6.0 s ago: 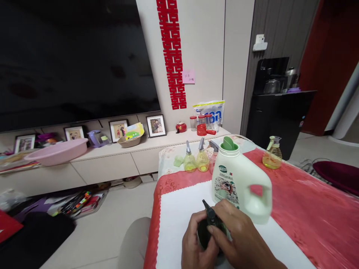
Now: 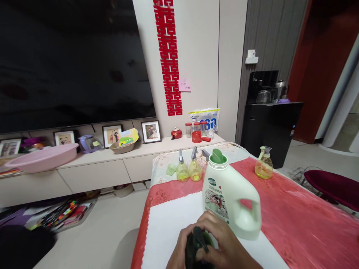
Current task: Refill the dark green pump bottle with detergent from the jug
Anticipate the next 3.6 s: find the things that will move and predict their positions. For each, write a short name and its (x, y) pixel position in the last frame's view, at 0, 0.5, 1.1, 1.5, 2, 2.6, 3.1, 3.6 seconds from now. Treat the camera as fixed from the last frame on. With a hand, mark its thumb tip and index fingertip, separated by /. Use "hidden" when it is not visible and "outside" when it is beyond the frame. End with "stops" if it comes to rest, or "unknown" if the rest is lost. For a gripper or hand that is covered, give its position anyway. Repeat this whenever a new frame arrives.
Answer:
dark green pump bottle: (199, 249) (201, 253) (200, 253) (200, 252) (199, 251) (200, 251) (199, 255) (219, 268)
left hand: (201, 254)/(199, 226) outside/(199, 228) outside/(197, 228) outside/(197, 233) outside/(198, 228) outside/(196, 233) outside/(198, 231) outside/(204, 237)
right hand: (196, 256)/(196, 242) (197, 246)/(197, 241) (194, 252)/(196, 238) (196, 247)/(194, 239) (195, 250)/(195, 236) (194, 248)/(196, 236) (194, 253)/(190, 240) (220, 262)/(219, 247)

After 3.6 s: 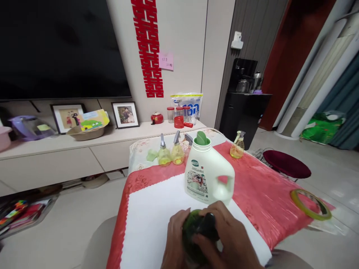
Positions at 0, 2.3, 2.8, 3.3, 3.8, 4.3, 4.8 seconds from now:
dark green pump bottle: (199, 234) (248, 157) stops
yellow spray bottle with cream trigger: (237, 147) (237, 147) (237, 147) (237, 147) (231, 142) (226, 137) (226, 137)
left hand: (205, 250)/(186, 211) (176, 185)/(173, 181) stops
right hand: (201, 230)/(200, 218) (248, 146)/(252, 145) (249, 146)/(253, 145) (238, 136)/(240, 132) (234, 135)/(238, 132) (236, 134)/(239, 130) (248, 148)/(253, 146)

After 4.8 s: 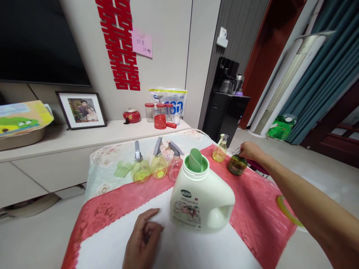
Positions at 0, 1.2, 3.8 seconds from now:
pink spray bottle with grey trigger: (174, 166) (174, 166) outside
left hand: (161, 221)/(155, 211) (158, 228)/(159, 214) outside
right hand: (237, 154)/(241, 152) (185, 149)/(187, 150) outside

